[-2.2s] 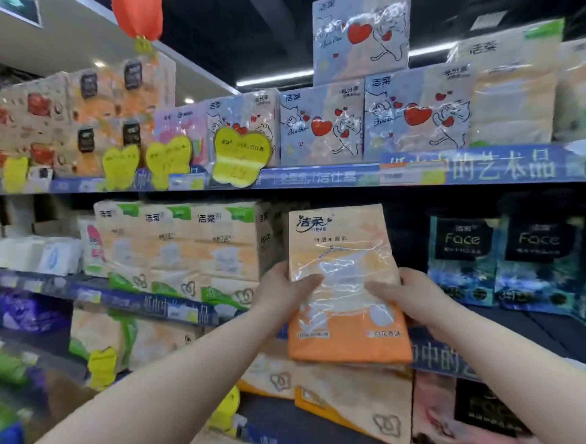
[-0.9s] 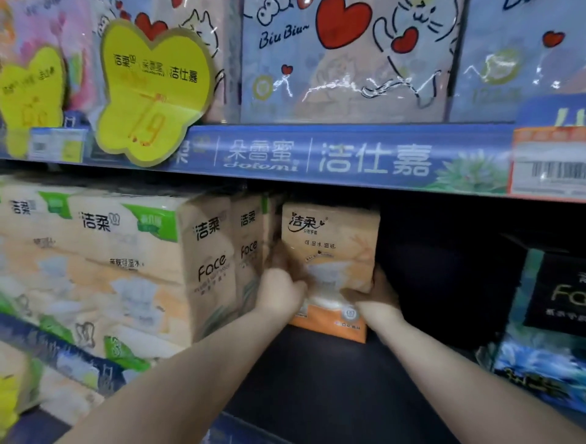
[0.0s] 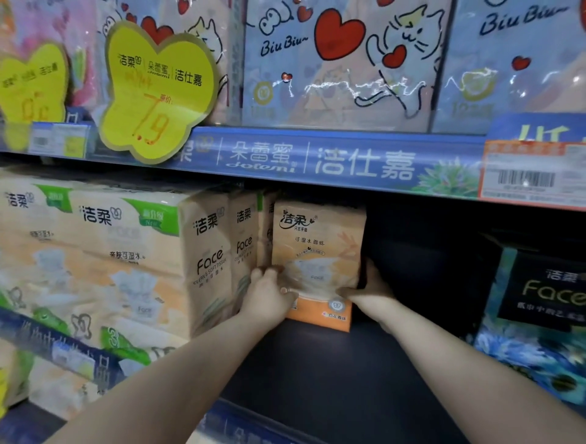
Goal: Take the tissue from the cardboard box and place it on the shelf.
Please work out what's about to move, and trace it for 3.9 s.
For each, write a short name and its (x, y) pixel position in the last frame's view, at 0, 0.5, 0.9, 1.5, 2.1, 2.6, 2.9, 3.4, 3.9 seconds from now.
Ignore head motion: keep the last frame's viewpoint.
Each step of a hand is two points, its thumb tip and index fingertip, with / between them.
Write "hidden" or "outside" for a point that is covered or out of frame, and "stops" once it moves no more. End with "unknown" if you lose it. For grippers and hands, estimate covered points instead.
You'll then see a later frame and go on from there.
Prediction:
orange tissue pack: (316, 264) (311, 252) stops
left hand: (294, 291)/(280, 267) (347, 366)/(340, 327) outside unknown
right hand: (334, 292)/(356, 255) (383, 382)/(404, 334) unknown

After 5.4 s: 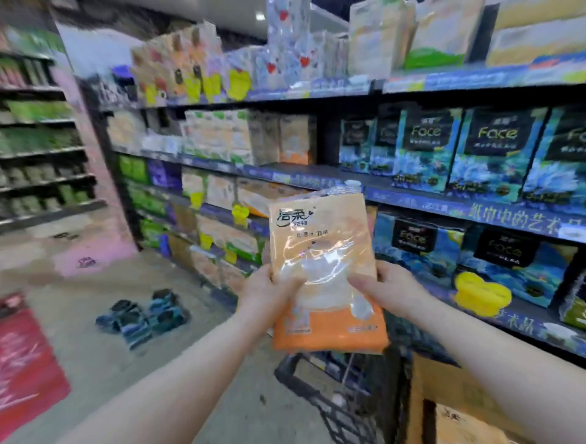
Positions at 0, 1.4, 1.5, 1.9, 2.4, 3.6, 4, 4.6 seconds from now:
orange tissue pack: (326, 273) (229, 184) (237, 177) (254, 151) (292, 136) (307, 139) (318, 144) (323, 142)
left hand: (304, 274)/(292, 272) (216, 182)/(212, 185) (222, 175)/(218, 177) (243, 147)/(239, 150) (283, 132)/(281, 136) (299, 127)/(300, 109) (296, 126)/(302, 112) (303, 131)/(302, 113)
right hand: (345, 273)/(350, 273) (234, 181)/(240, 181) (243, 174)/(250, 175) (260, 147)/(266, 153) (298, 132)/(304, 138) (310, 150)/(318, 127) (315, 174)/(310, 146) (324, 169)/(312, 138)

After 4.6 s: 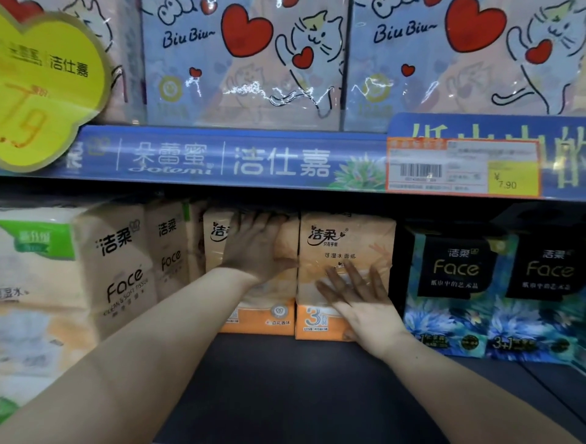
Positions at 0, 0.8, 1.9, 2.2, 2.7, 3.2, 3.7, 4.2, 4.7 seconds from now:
left hand: (302, 258)/(287, 208) (301, 257)/(286, 207) (312, 304)/(288, 259) (344, 368)/(317, 323) outside unknown
right hand: (355, 342)/(322, 272) (338, 289)/(346, 240) (348, 310)/(344, 270) (386, 361)/(372, 303) unknown

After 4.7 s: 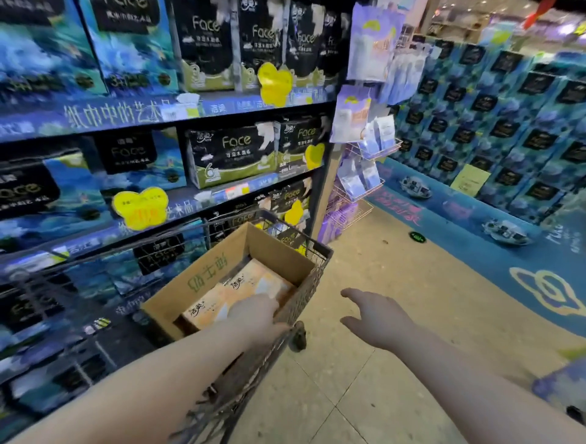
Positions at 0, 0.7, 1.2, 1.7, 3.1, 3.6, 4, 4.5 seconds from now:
orange tissue pack: (212, 308) (212, 308) (212, 308) (223, 314) (190, 247) outside hidden hidden
left hand: (288, 324)/(271, 315) (230, 293)/(216, 295) (232, 307)/(210, 315) (223, 313)/(215, 336) (180, 250)/(179, 257) outside unknown
right hand: (340, 315)/(339, 288) (283, 262)/(278, 258) (256, 286)/(247, 283) (248, 312)/(239, 302) (206, 232)/(197, 228) outside unknown

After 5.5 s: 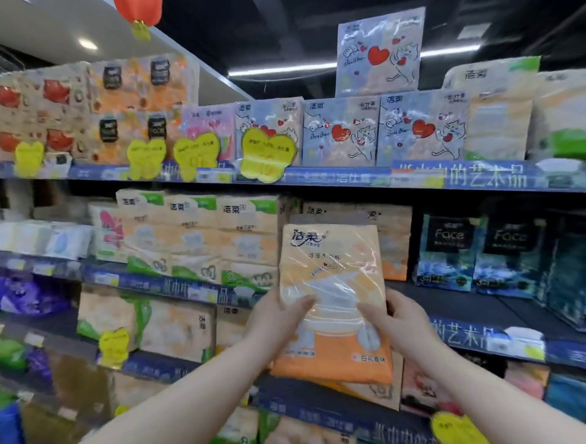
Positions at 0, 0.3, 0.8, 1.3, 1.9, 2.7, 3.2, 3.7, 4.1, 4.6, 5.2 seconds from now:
orange tissue pack: (332, 302) (342, 265) (333, 250) (332, 248) (323, 245) stops
left hand: (315, 293)/(303, 296) (330, 251)/(316, 265) (323, 251)/(315, 242) (321, 258)/(321, 222) (315, 252)/(315, 224) (316, 259)/(315, 229) (332, 271)/(332, 258) (444, 384)/(451, 356) unknown
right hand: (360, 300)/(360, 294) (362, 261)/(359, 262) (351, 257)/(354, 243) (335, 273)/(357, 240) (329, 269)/(343, 248) (334, 269)/(348, 250) (347, 276)/(354, 262) (473, 410)/(493, 388) unknown

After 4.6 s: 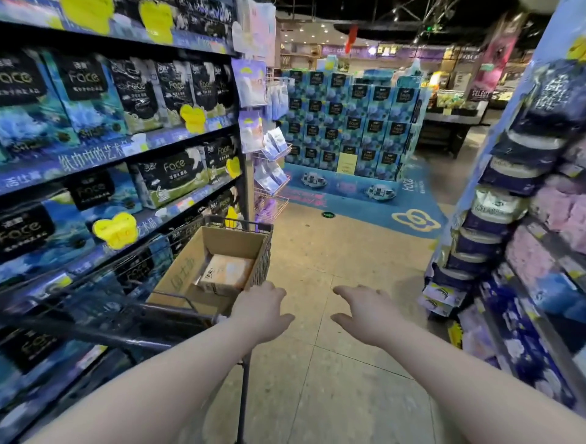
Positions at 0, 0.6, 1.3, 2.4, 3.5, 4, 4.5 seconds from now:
orange tissue pack: (225, 274) (225, 274) (225, 274) (230, 276) (195, 244) (129, 233) outside
left hand: (295, 312)/(282, 292) (283, 251)/(274, 251) (213, 259)/(200, 261) (227, 287)/(226, 291) (193, 253)/(192, 249) (132, 247)/(123, 247) outside
right hand: (331, 308)/(332, 284) (314, 233)/(313, 222) (238, 232)/(235, 230) (231, 267)/(222, 261) (196, 237)/(191, 238) (139, 216)/(124, 217) (4, 426)/outside

